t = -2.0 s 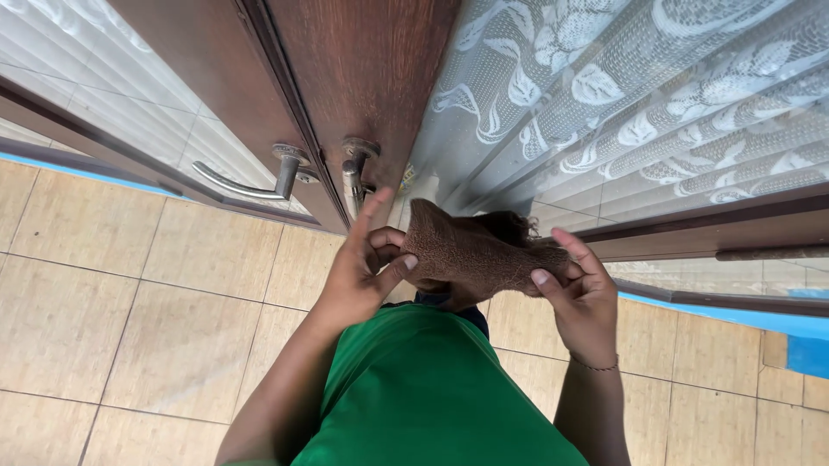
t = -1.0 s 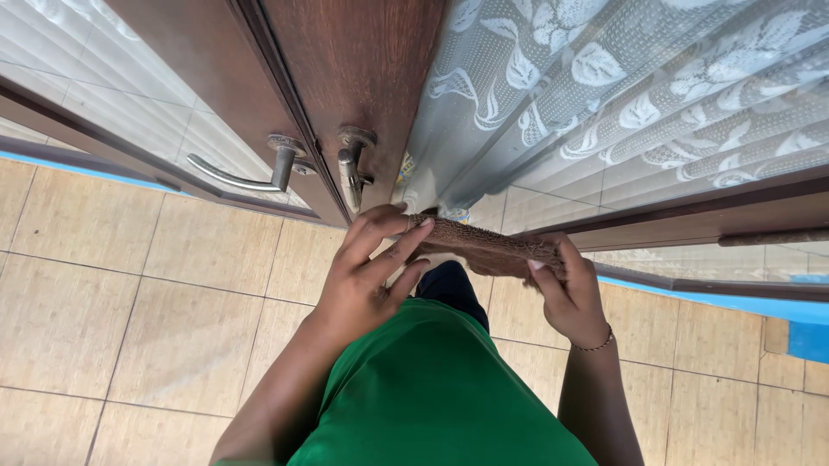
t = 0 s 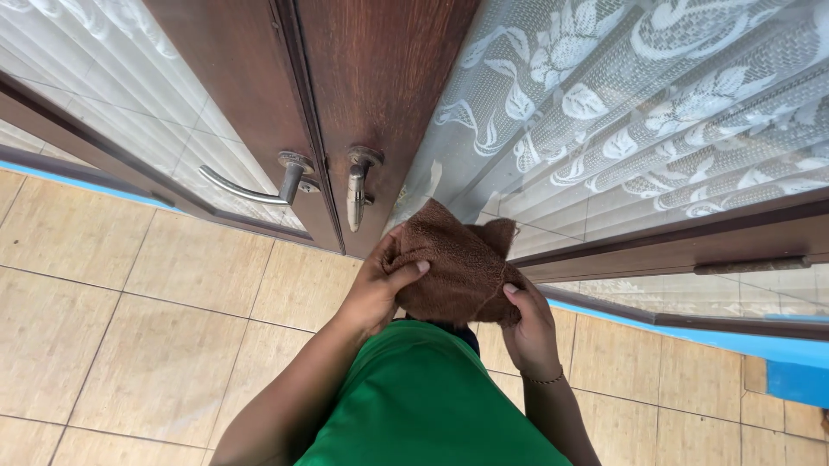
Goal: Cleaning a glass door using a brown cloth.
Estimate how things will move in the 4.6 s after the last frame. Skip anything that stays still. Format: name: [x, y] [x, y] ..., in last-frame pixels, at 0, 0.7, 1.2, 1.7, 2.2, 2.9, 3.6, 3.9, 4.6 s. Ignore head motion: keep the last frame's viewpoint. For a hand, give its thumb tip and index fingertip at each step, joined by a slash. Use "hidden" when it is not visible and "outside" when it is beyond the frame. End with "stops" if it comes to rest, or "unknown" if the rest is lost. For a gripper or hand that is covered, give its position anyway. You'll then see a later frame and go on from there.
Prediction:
brown cloth: [453, 265] [508, 152] [416, 196] [447, 209] [402, 213] [405, 218] [408, 216] [423, 206] [423, 209]
left hand: [428, 267]/[415, 225] [403, 202]/[412, 190] [368, 171]/[394, 168] [362, 166]/[392, 168] [363, 167]/[393, 167] [367, 174]/[394, 174] stops
right hand: [500, 296]/[496, 285] [482, 180]/[495, 147] [402, 212]/[410, 178] [446, 213]/[475, 183] [402, 221]/[411, 185] [411, 217]/[424, 178] [412, 217]/[423, 174] [433, 193]/[444, 144] [430, 205]/[438, 155]

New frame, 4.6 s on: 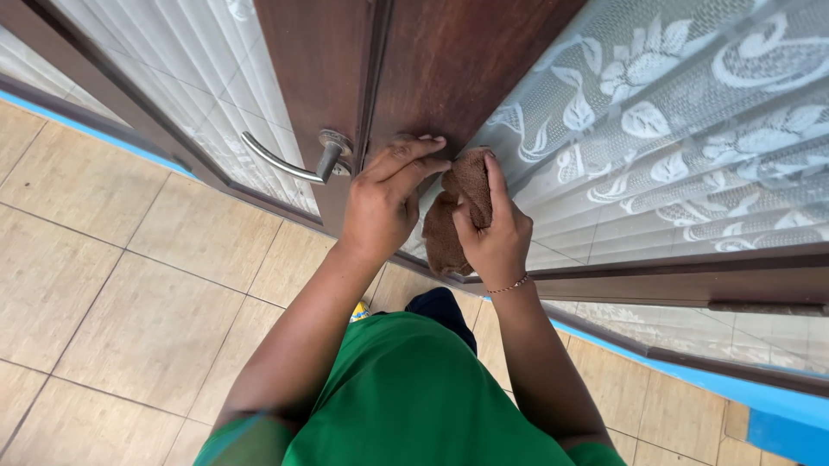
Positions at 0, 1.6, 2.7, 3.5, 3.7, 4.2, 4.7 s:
brown cloth: [460, 207] outside [609, 211] [567, 217] [603, 222] [601, 222] [648, 258]
left hand: [421, 159]/[452, 166] [409, 169]/[454, 168] [428, 176]/[455, 180] [430, 179]/[454, 181] [433, 178]/[458, 181] [433, 175]/[456, 179] [435, 184]/[458, 187]
right hand: [466, 204]/[485, 156] outside [586, 222]/[592, 218] [554, 228]/[552, 220] [579, 231]/[584, 217] [569, 232]/[576, 221] [628, 249]/[660, 246]

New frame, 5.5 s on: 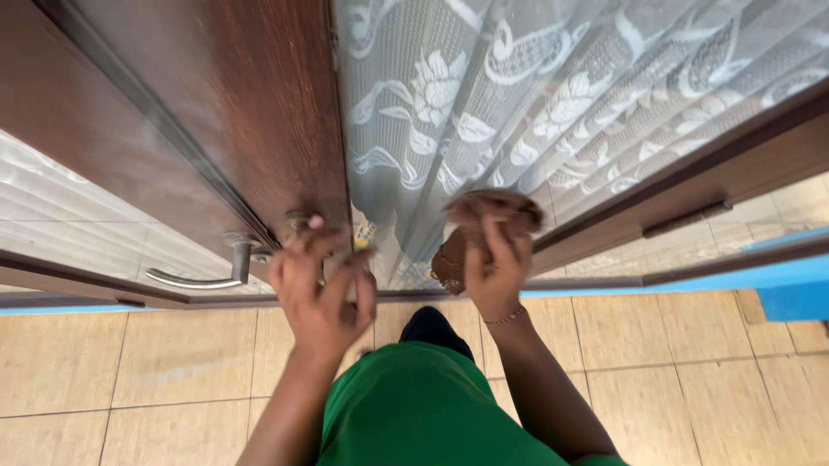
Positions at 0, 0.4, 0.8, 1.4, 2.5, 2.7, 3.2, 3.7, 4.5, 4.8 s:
brown cloth: [484, 227] [432, 236] [445, 211] [436, 194] [529, 190] [537, 189] [642, 152] [600, 149] [603, 167] [578, 171]
left hand: [357, 261]/[375, 256] [435, 293]/[452, 287] [441, 273]/[461, 259] [463, 231]/[471, 191] [553, 217]/[555, 192] [535, 217]/[542, 188] [673, 184]/[670, 148] [621, 193]/[622, 137] [584, 202]/[593, 182] [573, 218]/[568, 190]
right hand: [478, 232]/[486, 212] [420, 263]/[438, 218] [466, 248]/[482, 196] [471, 237]/[495, 182] [627, 225]/[635, 194] [603, 233]/[595, 204] [649, 243]/[688, 183] [635, 245]/[692, 175] [678, 187]/[705, 138] [653, 184]/[680, 147]

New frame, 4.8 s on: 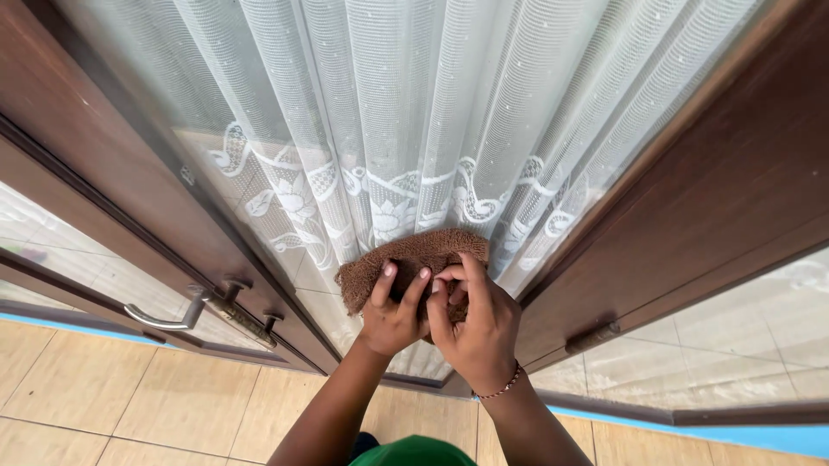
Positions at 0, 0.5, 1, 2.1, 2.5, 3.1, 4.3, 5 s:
brown cloth: [412, 263] [393, 261] [385, 242] [383, 242] [381, 241] [378, 245] [380, 247] [375, 251]
left hand: [442, 305]/[434, 278] [418, 302]/[411, 272] [384, 291]/[393, 265] [384, 281]/[402, 265] [381, 281]/[403, 265] [377, 284]/[401, 265] [378, 286]/[399, 273] [385, 289]/[396, 276]
right hand: [442, 285]/[455, 255] [421, 275]/[443, 246] [403, 249]/[435, 231] [425, 237]/[436, 218] [442, 211]/[455, 221] [438, 209]/[447, 222] [441, 213]/[448, 226] [423, 209]/[429, 226]

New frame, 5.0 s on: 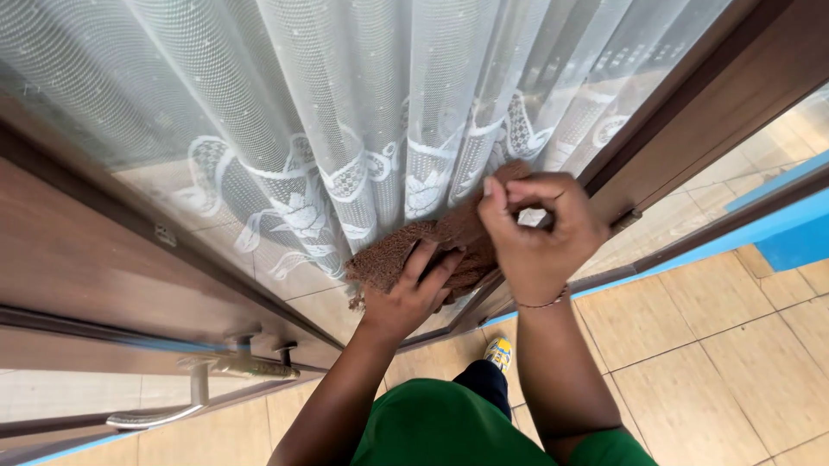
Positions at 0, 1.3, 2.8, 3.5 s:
brown cloth: [434, 246] [420, 263] [435, 254] [414, 271]
left hand: [446, 279]/[454, 260] [443, 271]/[440, 258] [452, 279]/[454, 256] [452, 291]/[450, 277]
right hand: [492, 173]/[511, 189] [484, 216]/[483, 218] [517, 190]/[512, 192] [468, 283]/[488, 244]

